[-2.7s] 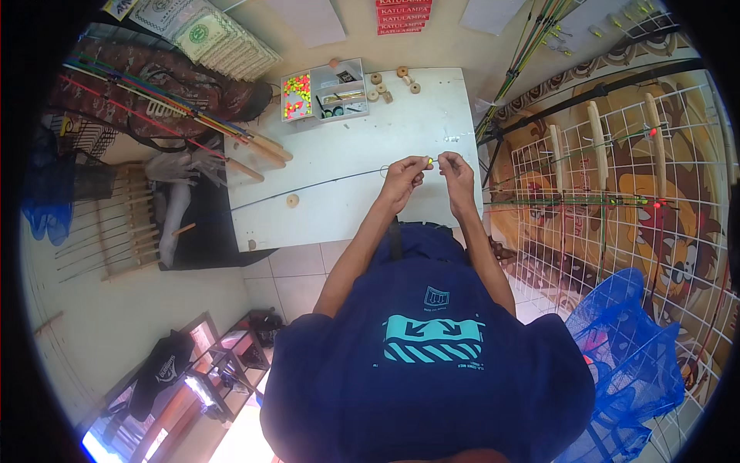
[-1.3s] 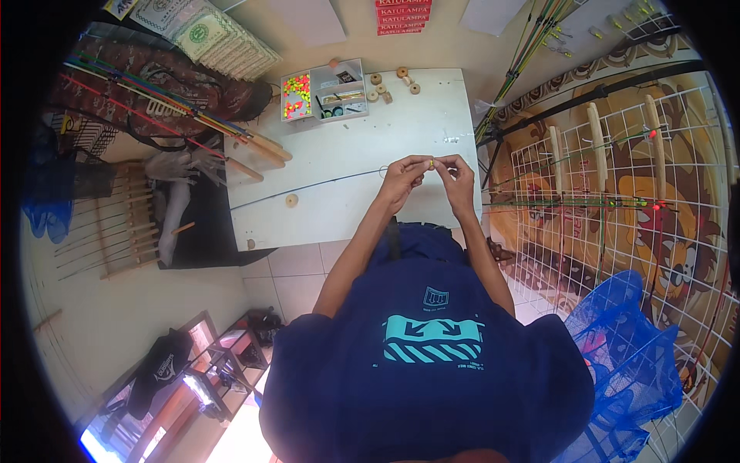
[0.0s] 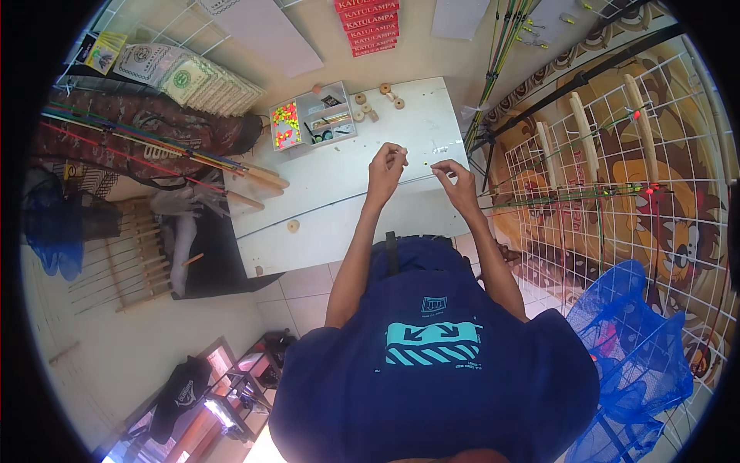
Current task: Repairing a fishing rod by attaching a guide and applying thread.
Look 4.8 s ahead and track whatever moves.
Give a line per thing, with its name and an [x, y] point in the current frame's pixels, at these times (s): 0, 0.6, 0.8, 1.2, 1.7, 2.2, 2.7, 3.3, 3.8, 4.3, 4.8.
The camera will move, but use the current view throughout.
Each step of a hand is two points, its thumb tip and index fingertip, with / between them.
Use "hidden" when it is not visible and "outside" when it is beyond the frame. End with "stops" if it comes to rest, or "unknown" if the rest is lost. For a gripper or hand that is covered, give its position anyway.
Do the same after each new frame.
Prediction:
small yellow fishing float: hidden hidden hidden hidden [423, 190] [421, 185] [430, 187] [434, 184] [433, 181] [436, 177] [439, 173]
left hand: [405, 152]/[403, 154] [393, 139]/[399, 140] [427, 147]/[426, 148] [438, 155]/[433, 156] [438, 153]/[436, 162] [428, 147]/[431, 154] [436, 154]/[437, 157] [441, 165]/[444, 160] [441, 164]/[442, 158] [442, 162]/[438, 147] [432, 149]/[430, 138]
right hand: [435, 172]/[435, 167] [436, 169]/[435, 165] [436, 169]/[435, 164] [440, 170]/[440, 162] [438, 172]/[436, 165] [439, 171]/[437, 168] [441, 172]/[441, 167] [447, 167]/[448, 162] [443, 166]/[444, 161] stops

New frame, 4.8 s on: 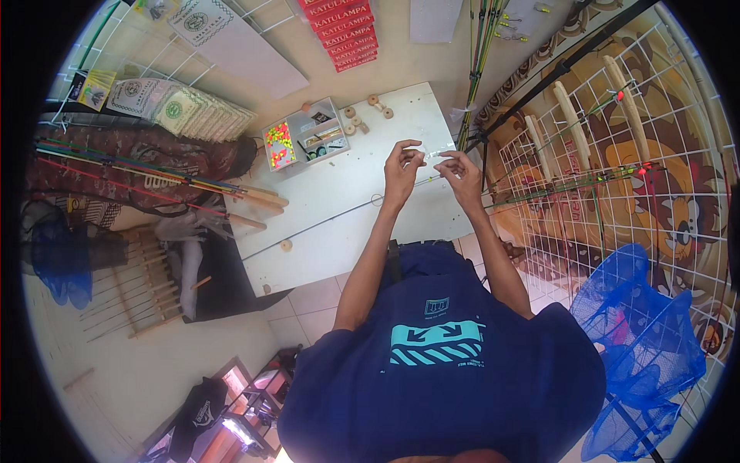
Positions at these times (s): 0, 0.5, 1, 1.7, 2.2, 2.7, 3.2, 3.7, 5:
thin blue fishing rod: [343, 213] [343, 213] [343, 213] [343, 213] [343, 213] [343, 213] [343, 211] [323, 215] [308, 223]
left hand: [422, 155]/[419, 145] [413, 137]/[409, 125] [407, 137]/[401, 124] [389, 140]/[384, 129] [418, 167]/[415, 153] [394, 188]/[389, 179] [389, 196]/[384, 193] [381, 193]/[379, 187] [372, 194]/[370, 186]
right hand: [438, 167]/[437, 161] [442, 168]/[441, 168] [448, 169]/[445, 170] [446, 172]/[441, 171] [425, 171]/[421, 160] [427, 177]/[427, 177] [435, 175]/[435, 173] [397, 186]/[399, 184] [388, 180]/[392, 176]

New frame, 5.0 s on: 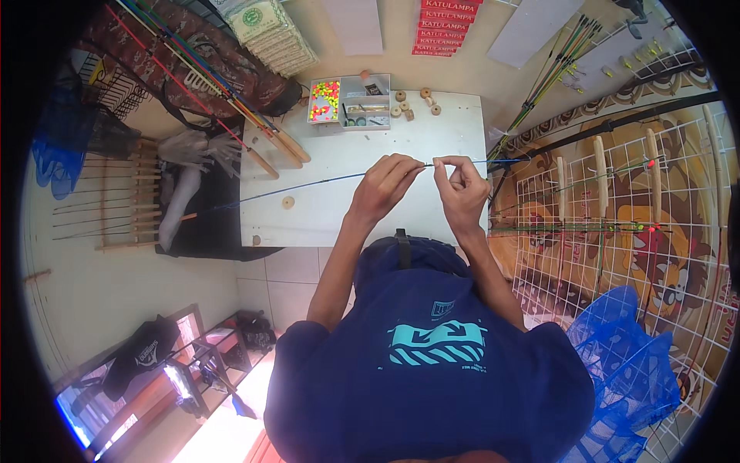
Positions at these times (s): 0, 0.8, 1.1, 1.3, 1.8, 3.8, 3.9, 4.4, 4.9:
thin blue fishing rod: [350, 176] [349, 177] [347, 177] [346, 177] [347, 178] [362, 175] stops
right hand: [436, 166]/[440, 164] [437, 167]/[443, 167] [437, 168]/[444, 169] [438, 169]/[446, 171] [435, 170]/[444, 173] [446, 178]/[449, 173] [446, 178]/[448, 173] [442, 174]/[444, 165] [434, 167]/[435, 161]

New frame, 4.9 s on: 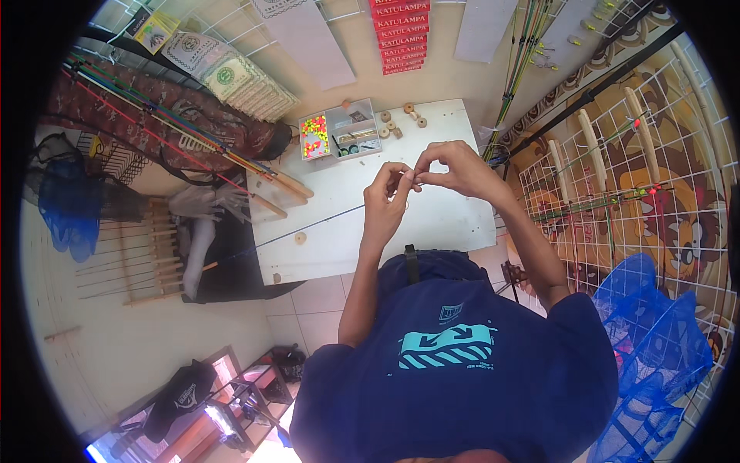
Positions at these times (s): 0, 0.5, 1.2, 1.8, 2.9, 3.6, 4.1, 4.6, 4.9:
thin blue fishing rod: [355, 208] [348, 217] [348, 218] [346, 214] [345, 214] [341, 216] [339, 216] [335, 193] [326, 195]
left hand: [409, 173]/[409, 174] [413, 181]/[413, 177] [416, 195]/[411, 176] [414, 196]/[408, 187] [413, 189]/[409, 179] [396, 196]/[390, 182] [397, 197]/[395, 190] [364, 188]/[364, 173] [329, 199]/[328, 187]
right hand: [422, 181]/[422, 175] [425, 189]/[425, 184] [428, 194]/[427, 184] [425, 196]/[428, 185] [426, 190]/[430, 186] [437, 185]/[441, 184] [435, 181]/[434, 175] [409, 177]/[407, 161] [395, 160]/[387, 156]

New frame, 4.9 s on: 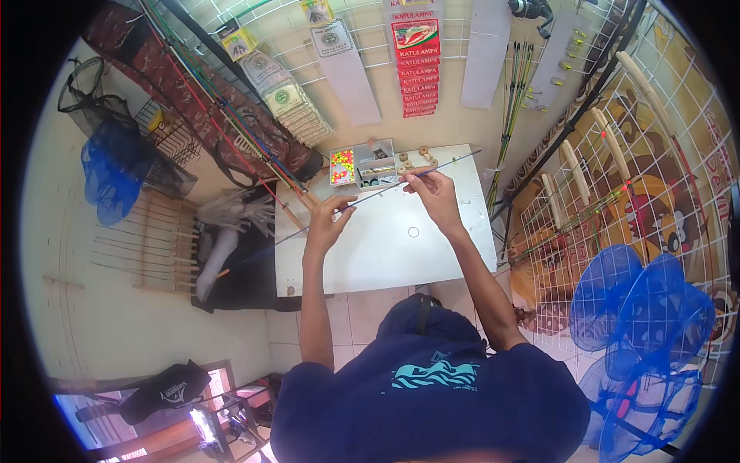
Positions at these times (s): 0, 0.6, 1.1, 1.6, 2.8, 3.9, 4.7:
thin blue fishing rod: [351, 204] [318, 198] [282, 141] [264, 76] [281, 72] [282, 87] [272, 92]
small yellow fishing float: [456, 159] [446, 109] hidden hidden hidden hidden hidden
left hand: [353, 210]/[354, 200] [316, 204]/[315, 196] [287, 142]/[287, 135] [271, 75]/[275, 66] [289, 71]/[287, 59] [294, 71]/[290, 67] [291, 79]/[281, 81]
right hand: [409, 177]/[404, 176] [405, 135]/[400, 127] [342, 112]/[342, 95] [303, 123]/[299, 107] outside outside outside

